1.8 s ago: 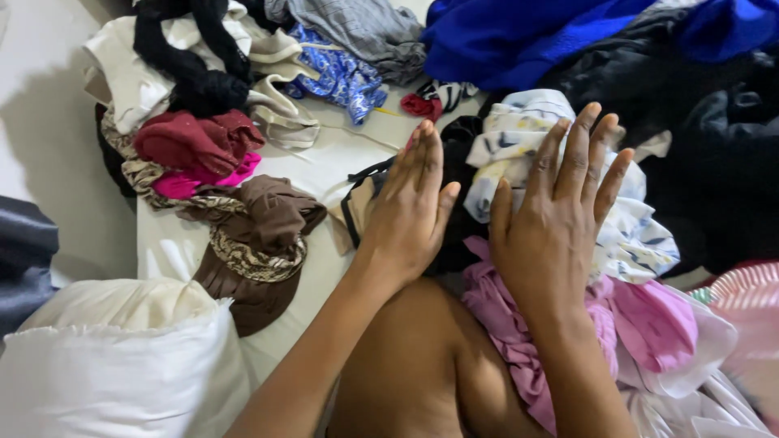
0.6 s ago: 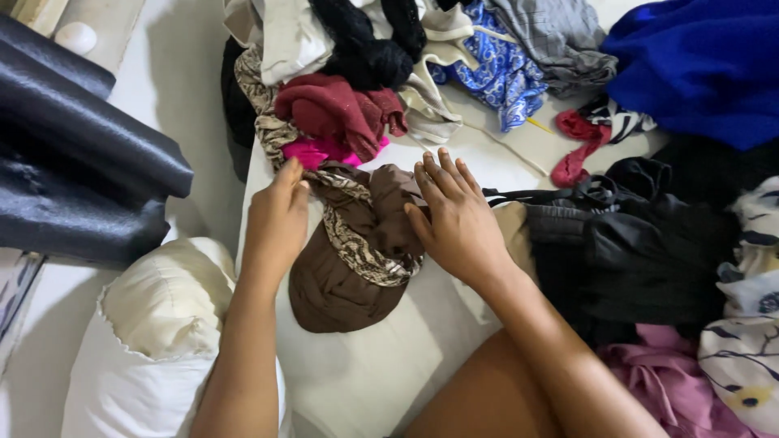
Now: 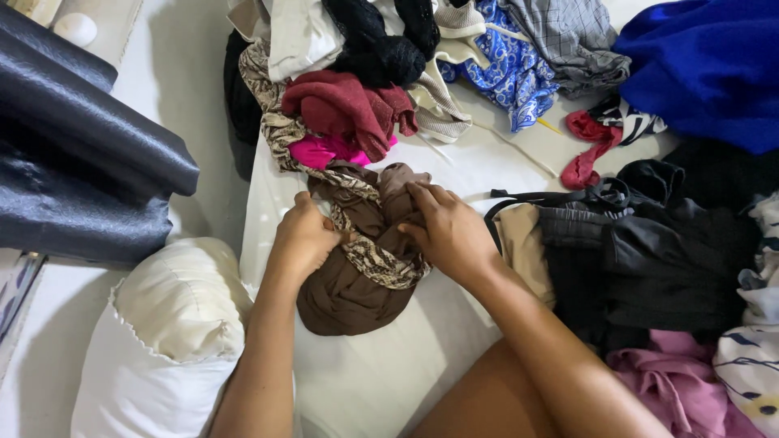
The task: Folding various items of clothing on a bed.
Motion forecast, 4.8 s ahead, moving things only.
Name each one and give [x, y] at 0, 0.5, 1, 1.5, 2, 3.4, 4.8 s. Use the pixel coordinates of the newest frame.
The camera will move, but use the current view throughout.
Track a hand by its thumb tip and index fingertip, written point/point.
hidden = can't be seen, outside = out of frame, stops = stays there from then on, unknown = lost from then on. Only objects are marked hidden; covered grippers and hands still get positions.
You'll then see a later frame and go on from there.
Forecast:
brown ribbed garment: [365, 249] [406, 239] [443, 218] [512, 186] [586, 165] [590, 164] [620, 217]
snake-print garment: [343, 219] [356, 214] [377, 210] [403, 238] [381, 273] [297, 164] [297, 164]
left hand: [352, 236]/[313, 212] [350, 205]/[326, 168] [356, 202]/[353, 196] [398, 281]/[379, 250] [374, 329]/[362, 303] [281, 28]/[311, 9] [516, 193]/[498, 155]
right hand: [400, 230]/[415, 186] [460, 189]/[474, 184] [513, 164]/[488, 173] [626, 117]/[587, 127] outside/[764, 90] outside [695, 170]/[673, 150]

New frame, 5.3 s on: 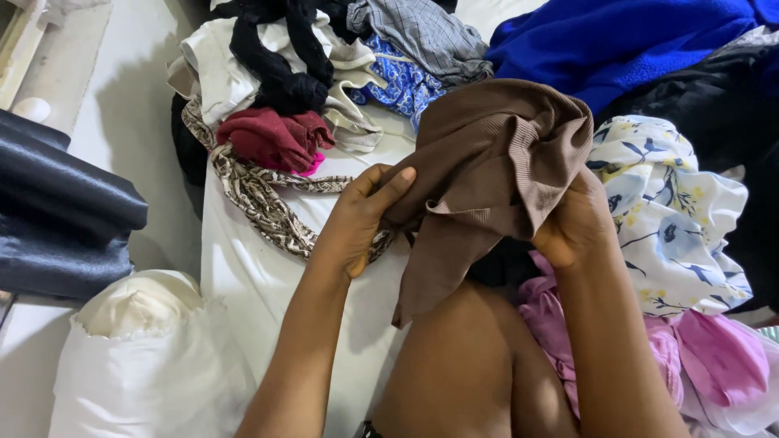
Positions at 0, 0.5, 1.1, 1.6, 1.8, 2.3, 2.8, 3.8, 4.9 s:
brown ribbed garment: [489, 176] [535, 204] [666, 237] [660, 294] [550, 352] [237, 376] [223, 370] [228, 368] [275, 331]
snake-print garment: [258, 198] [258, 198] [258, 198] [258, 198] [258, 198] [258, 198] [258, 198] [258, 198] [272, 206]
left hand: [407, 173]/[413, 179] [425, 157]/[442, 159] [495, 166]/[508, 148] [451, 174]/[469, 158] [378, 195]/[396, 179] [237, 267]/[254, 255] [243, 297]/[247, 292] [259, 305]/[249, 290] [250, 192]/[218, 182]
right hand: [554, 144]/[523, 134] [577, 164]/[545, 152] [654, 187]/[619, 170] [599, 202]/[564, 189] [516, 209]/[484, 197] [362, 270]/[335, 263] [307, 311]/[290, 307] [316, 323]/[323, 304] [353, 231]/[335, 213]

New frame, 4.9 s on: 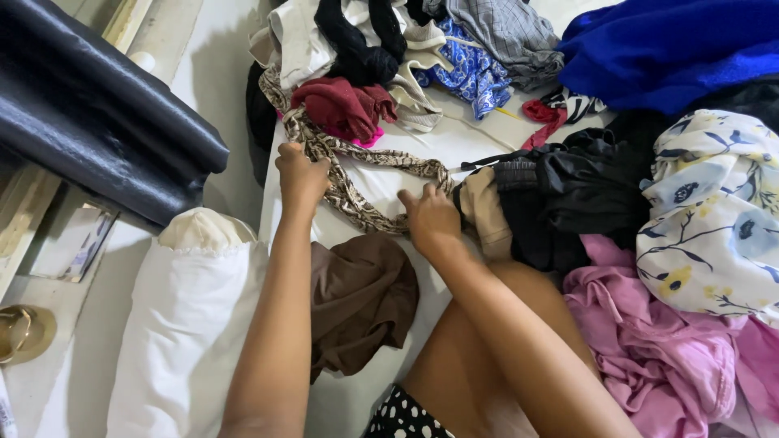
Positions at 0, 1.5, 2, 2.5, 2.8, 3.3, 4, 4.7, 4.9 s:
snake-print garment: [343, 176] [461, 154] [484, 160] [501, 173] [492, 177] [515, 189] [549, 136] [491, 163] [511, 175]
left hand: [326, 161]/[299, 147] [345, 141]/[360, 153] [363, 136]/[368, 139] [493, 164]/[492, 172] [523, 193]/[513, 179] [432, 148]/[416, 152] [416, 103]/[422, 105] [571, 191]/[561, 174] [575, 221]/[565, 211]
right hand: [420, 210]/[404, 190] [564, 126]/[558, 119] [619, 144]/[616, 142] [541, 129]/[517, 146] [497, 148]/[492, 178] [554, 155]/[541, 156] [703, 113]/[684, 127] [549, 136]/[537, 140] [547, 164]/[546, 154]

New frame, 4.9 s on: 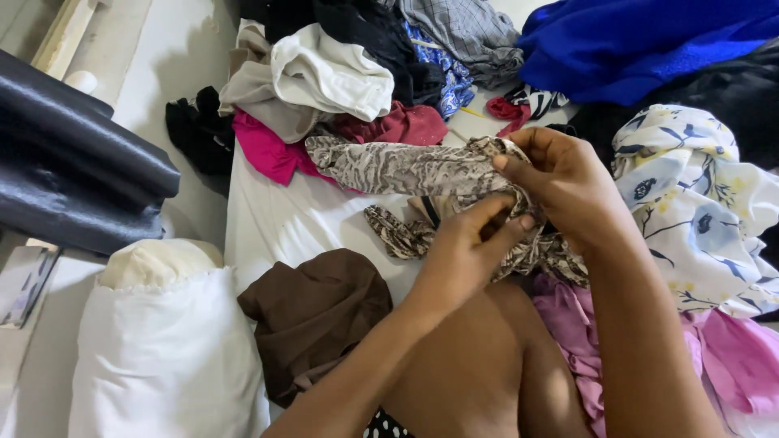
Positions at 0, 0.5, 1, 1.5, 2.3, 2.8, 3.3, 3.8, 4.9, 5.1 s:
snake-print garment: [463, 176] [488, 195] [633, 213] [655, 278] outside outside outside outside outside outside
left hand: [528, 219]/[519, 207] [383, 161]/[401, 155] [526, 157]/[534, 154] [725, 259]/[681, 216] outside outside outside outside/[712, 315] outside outside
right hand: [498, 162]/[497, 151] [568, 170]/[560, 160] outside [776, 304]/[774, 287] outside outside outside outside outside outside

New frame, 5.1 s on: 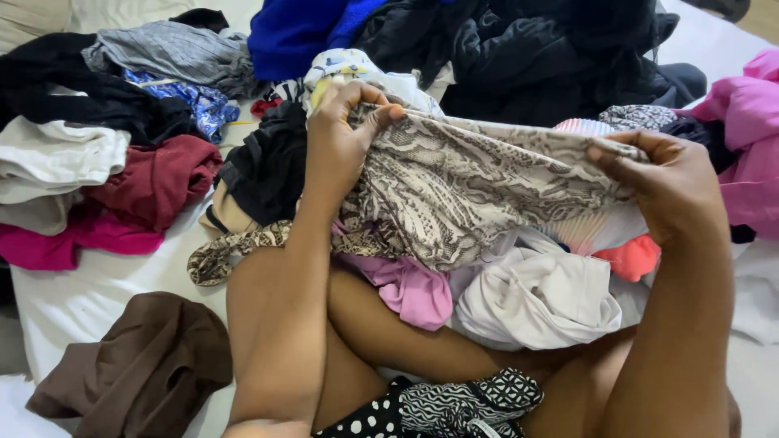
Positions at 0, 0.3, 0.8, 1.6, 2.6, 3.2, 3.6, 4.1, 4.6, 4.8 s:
snake-print garment: [463, 183] [462, 172] [461, 164] [415, 173] [460, 149] [504, 130] [421, 133] [441, 135] [451, 133] [477, 109]
left hand: [396, 110]/[380, 105] [389, 100]/[372, 105] [361, 77]/[367, 92] [419, 102]/[412, 77] [449, 162]/[438, 69] [464, 163]/[481, 146] [384, 93]/[416, 91] [433, 152]/[438, 118] [428, 143]/[443, 120] [424, 126]/[449, 118]
right hand: [597, 157]/[598, 141] [599, 129]/[598, 128] [597, 90]/[582, 100] [432, 124]/[425, 74] [477, 128]/[489, 86] [540, 85]/[584, 55] [466, 144]/[451, 107] [462, 145]/[500, 53] [455, 155]/[472, 88] [478, 125]/[519, 52]

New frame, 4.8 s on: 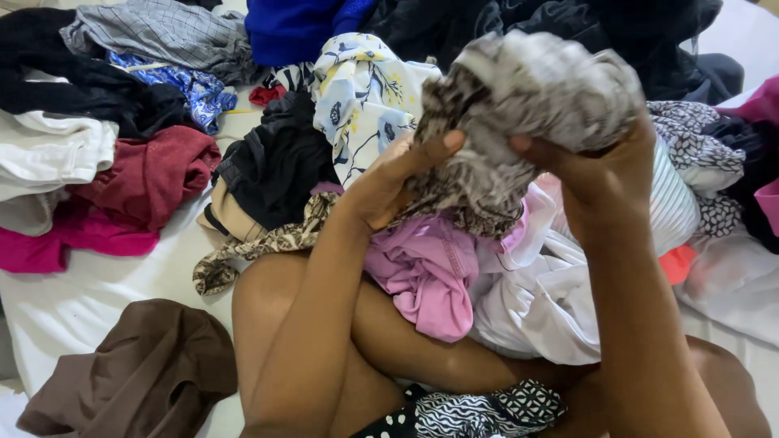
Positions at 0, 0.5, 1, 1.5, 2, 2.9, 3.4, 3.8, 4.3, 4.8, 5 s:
snake-print garment: [511, 122] [565, 116] [458, 123] [451, 134] [484, 137] [606, 117] [513, 132] [536, 123] [624, 109] [593, 117] [536, 123]
left hand: [448, 141]/[471, 125] [458, 130]/[482, 162] [442, 127]/[454, 107] [469, 145]/[473, 124] [474, 158]/[478, 149] [459, 148]/[466, 143] [494, 152]/[489, 130] [500, 142]/[499, 116] [486, 176]/[483, 169] [484, 151]/[486, 138] [496, 149]/[490, 136]
right hand: [515, 145]/[569, 57] [573, 123]/[689, 79] [494, 189]/[473, 134] [445, 209]/[468, 87] [465, 153]/[498, 111] [619, 123]/[729, 79] [497, 162]/[541, 90] [514, 152]/[561, 99] [630, 119]/[698, 71] [580, 133]/[673, 76] [511, 154]/[571, 99]

